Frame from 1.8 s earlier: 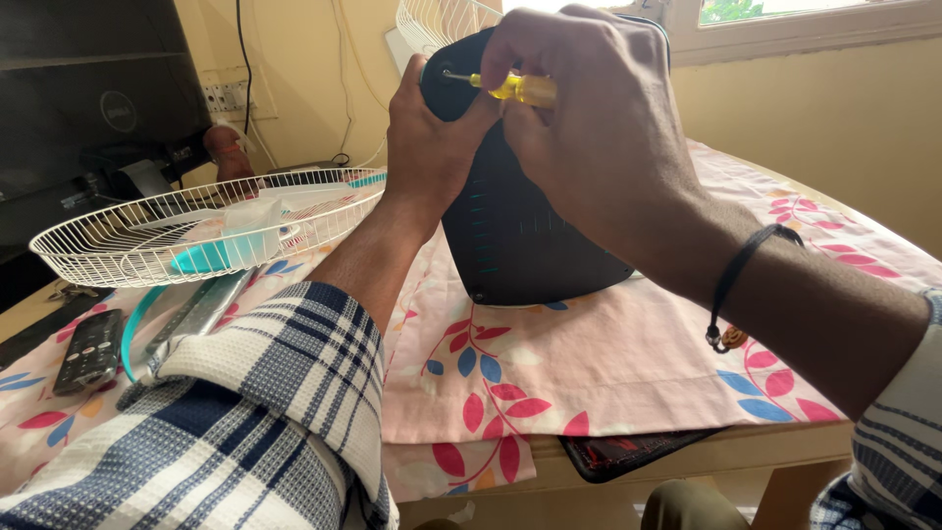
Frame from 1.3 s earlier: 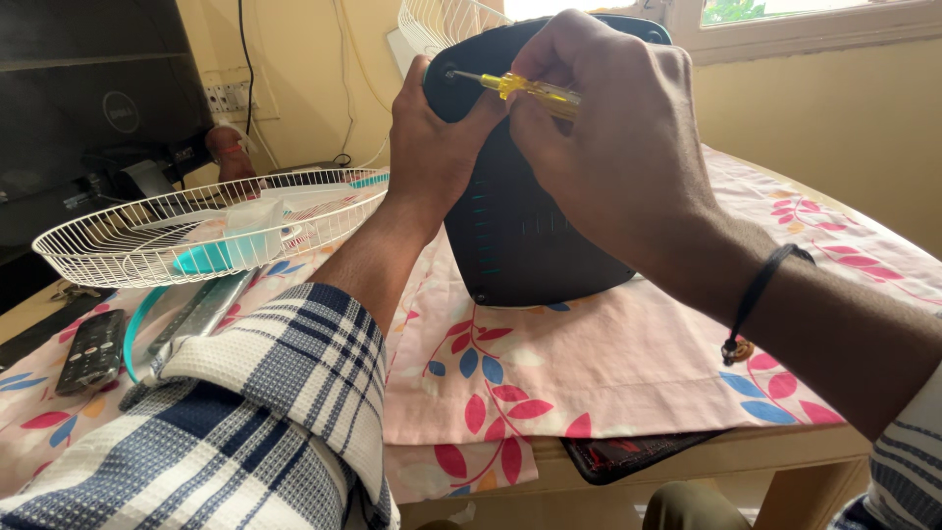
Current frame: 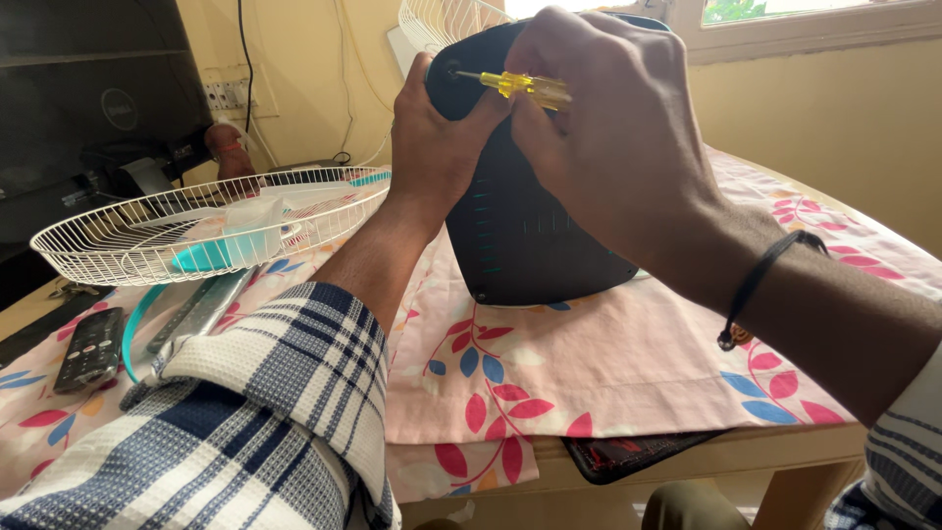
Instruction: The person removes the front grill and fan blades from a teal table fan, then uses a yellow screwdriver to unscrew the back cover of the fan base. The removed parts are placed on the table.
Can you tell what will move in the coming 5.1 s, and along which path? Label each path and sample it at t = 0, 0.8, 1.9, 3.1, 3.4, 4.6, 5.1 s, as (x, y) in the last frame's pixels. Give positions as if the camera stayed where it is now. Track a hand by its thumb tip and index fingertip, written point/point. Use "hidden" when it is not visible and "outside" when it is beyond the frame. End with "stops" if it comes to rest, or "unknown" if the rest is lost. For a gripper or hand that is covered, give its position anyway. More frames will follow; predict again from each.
left hand: (513, 89)/(480, 75) (507, 88)/(476, 75) (471, 80)/(463, 68) (421, 76)/(452, 92) (421, 75)/(458, 89) (422, 74)/(472, 94) (420, 77)/(469, 95)
right hand: (515, 86)/(520, 63) (507, 108)/(496, 75) (527, 100)/(532, 73) (531, 104)/(528, 87) (525, 105)/(518, 85) (523, 100)/(517, 91) (538, 92)/(518, 93)

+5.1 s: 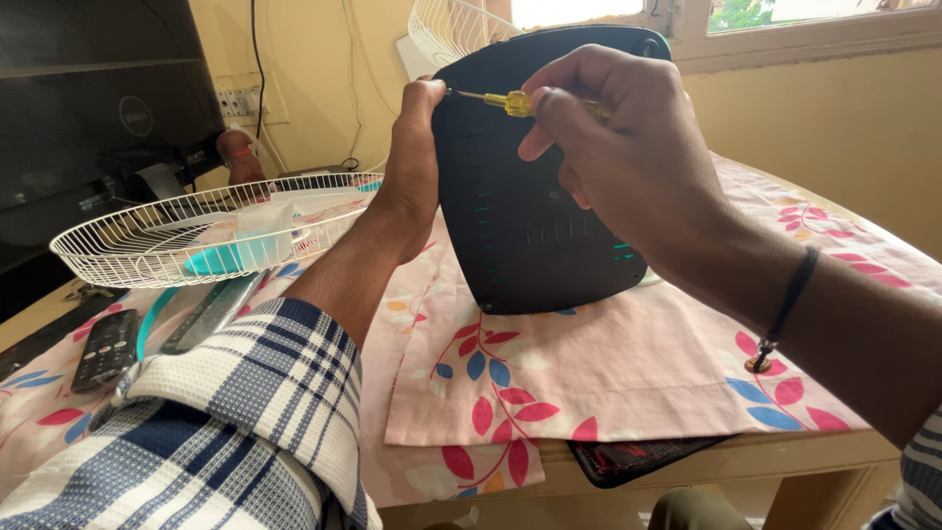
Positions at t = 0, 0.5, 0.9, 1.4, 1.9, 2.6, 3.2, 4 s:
yellow screwdriver: (530, 105) (528, 99) (528, 107) (525, 104) (534, 91) (503, 113) (505, 120) (519, 108)
left hand: (431, 86)/(479, 104) (431, 84)/(481, 102) (432, 81)/(477, 103) (431, 85)/(481, 103) (436, 80)/(495, 98) (435, 87)/(487, 110) (438, 103)/(467, 107) (509, 129)/(475, 90)
right hand: (548, 101)/(528, 101) (543, 96)/(527, 93) (536, 97)/(526, 97) (535, 97)/(525, 97) (550, 76)/(534, 82) (487, 112)/(476, 79) (491, 148)/(514, 81) (504, 119)/(529, 77)

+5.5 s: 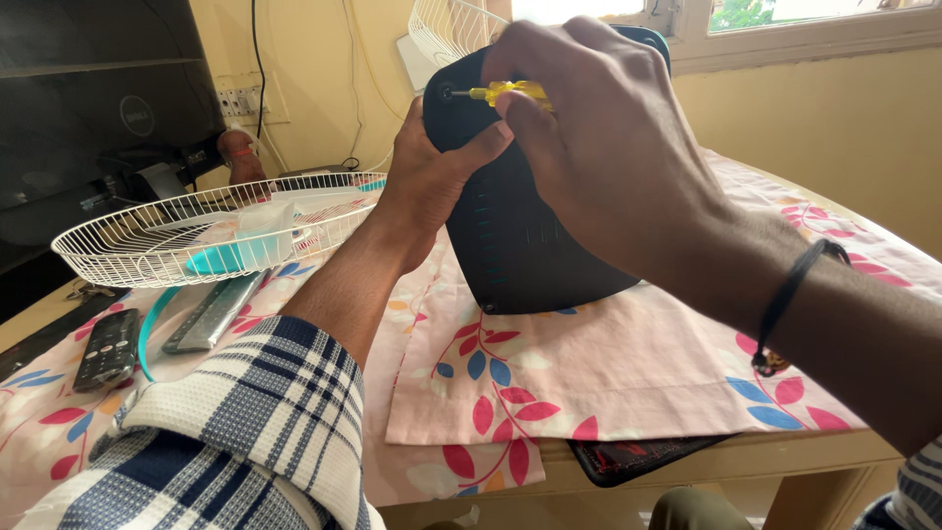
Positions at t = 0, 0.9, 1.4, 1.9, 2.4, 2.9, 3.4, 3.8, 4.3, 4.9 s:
yellow screwdriver: (515, 93) (524, 91) (532, 90) (526, 92) (513, 94) (512, 88) (511, 93) (525, 109) (537, 100) (537, 109)
left hand: (511, 131)/(481, 93) (511, 130)/(478, 96) (512, 130)/(480, 96) (511, 130)/(481, 95) (509, 132)/(482, 94) (509, 134)/(479, 95) (512, 133)/(482, 96) (515, 130)/(467, 88) (458, 132)/(415, 82) (477, 106)/(434, 31)
right hand: (503, 95)/(496, 64) (531, 98)/(530, 77) (534, 93)/(533, 72) (516, 88)/(518, 59) (494, 106)/(495, 77) (510, 93)/(515, 57) (501, 97)/(512, 74) (521, 124)/(517, 91) (556, 113)/(531, 94) (548, 102)/(552, 89)

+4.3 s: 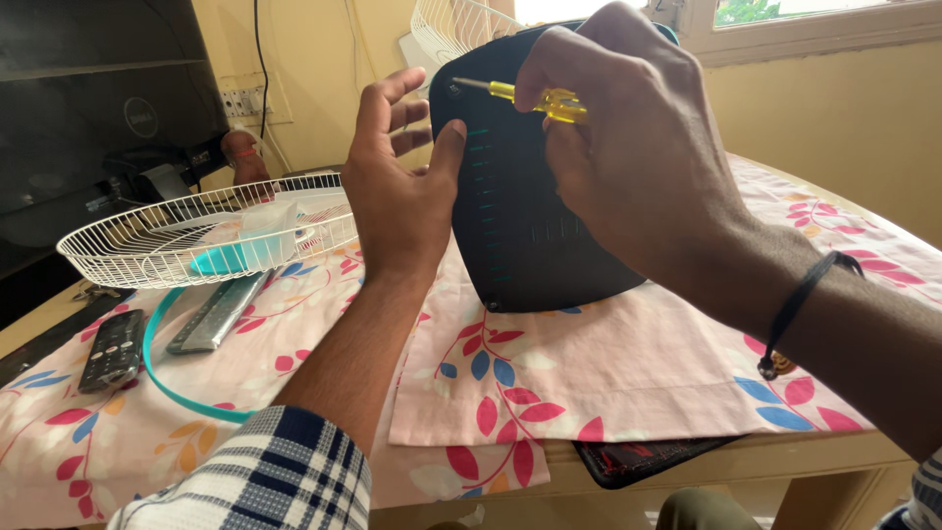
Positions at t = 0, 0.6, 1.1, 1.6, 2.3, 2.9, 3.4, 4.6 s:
yellow screwdriver: (539, 100) (539, 110) (560, 87) (535, 92) (528, 88) (512, 86) (519, 95) (509, 131)
left hand: (460, 133)/(417, 84) (479, 108)/(436, 34) (476, 90)/(431, 57) (466, 99)/(438, 76) (468, 103)/(440, 80) (470, 103)/(438, 80) (467, 100)/(437, 79) (458, 100)/(437, 87)
right hand: (558, 113)/(533, 94) (550, 102)/(553, 89) (563, 115)/(576, 73) (550, 79)/(554, 94) (542, 81)/(540, 89) (515, 109)/(527, 77) (498, 109)/(509, 92) (521, 119)/(518, 95)

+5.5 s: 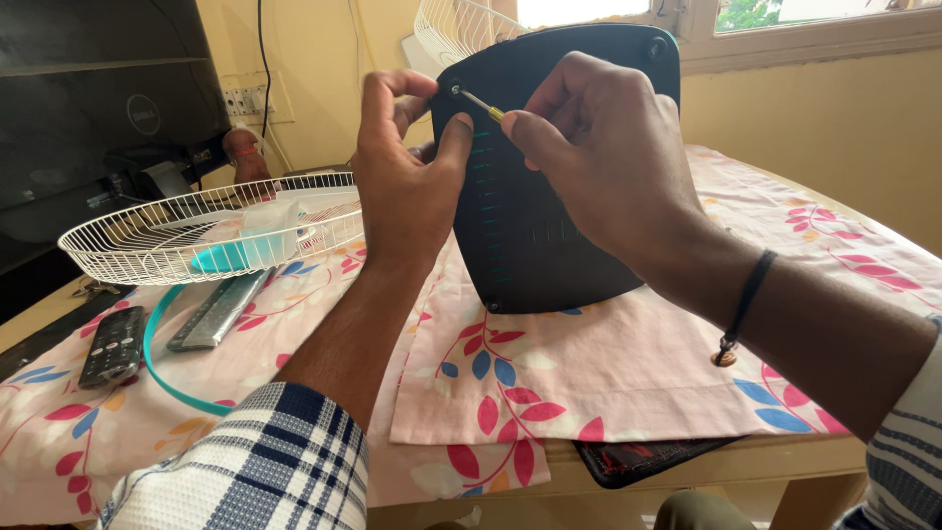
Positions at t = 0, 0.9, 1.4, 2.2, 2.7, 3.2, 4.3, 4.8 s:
yellow screwdriver: (503, 118) (505, 111) (544, 117) (538, 109) (633, 120) (751, 246) (709, 286) (709, 286)
left hand: (463, 109)/(429, 85) (475, 100)/(503, 108) (467, 101)/(495, 114) (456, 101)/(446, 79) (457, 99)/(444, 82) (458, 94)/(459, 59) (473, 95)/(449, 82) (462, 100)/(448, 76)
right hand: (508, 118)/(533, 127) (520, 116)/(531, 120) (589, 101)/(582, 119) (579, 121)/(575, 126) (688, 157)/(713, 134) (793, 251)/(800, 260) (510, 97)/(504, 86) (478, 89)/(473, 97)

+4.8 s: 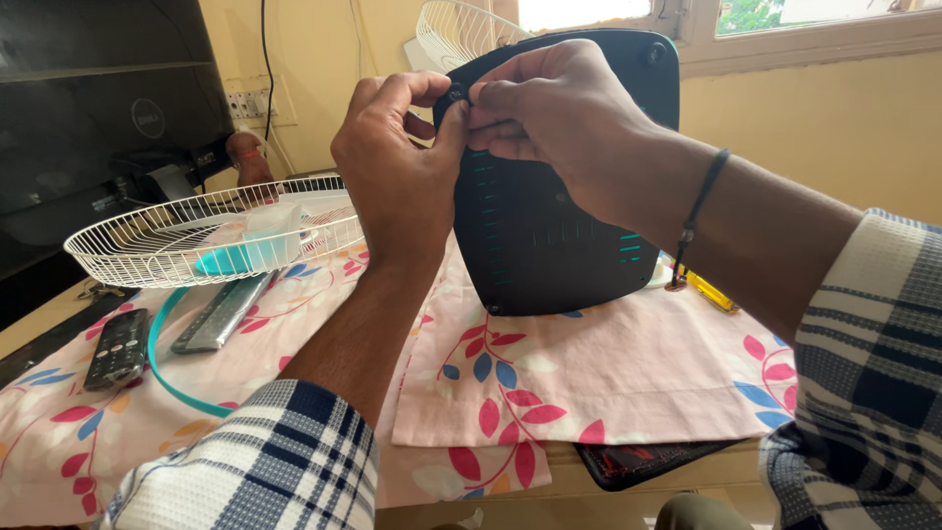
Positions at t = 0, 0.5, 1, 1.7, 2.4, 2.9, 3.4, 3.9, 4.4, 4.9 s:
small black rubber foot with screw: (456, 93) (463, 93) (462, 87) (463, 96) (465, 94) (461, 102) (498, 120) (541, 100) (539, 126) (522, 156)
left hand: (461, 104)/(447, 81) (457, 106)/(448, 91) (447, 101)/(447, 86) (445, 99)/(442, 75) (457, 100)/(456, 90) (474, 111)/(432, 66) (455, 132)/(418, 86) (493, 123)/(481, 107) (523, 129)/(535, 135) (516, 167)/(517, 163)
right hand: (477, 94)/(472, 101) (468, 101)/(477, 92) (475, 93)/(484, 80) (470, 98)/(480, 96) (486, 97)/(478, 92) (465, 107)/(474, 103) (494, 130)/(508, 115) (540, 115)/(543, 103) (541, 141)/(545, 134) (533, 162)/(530, 159)

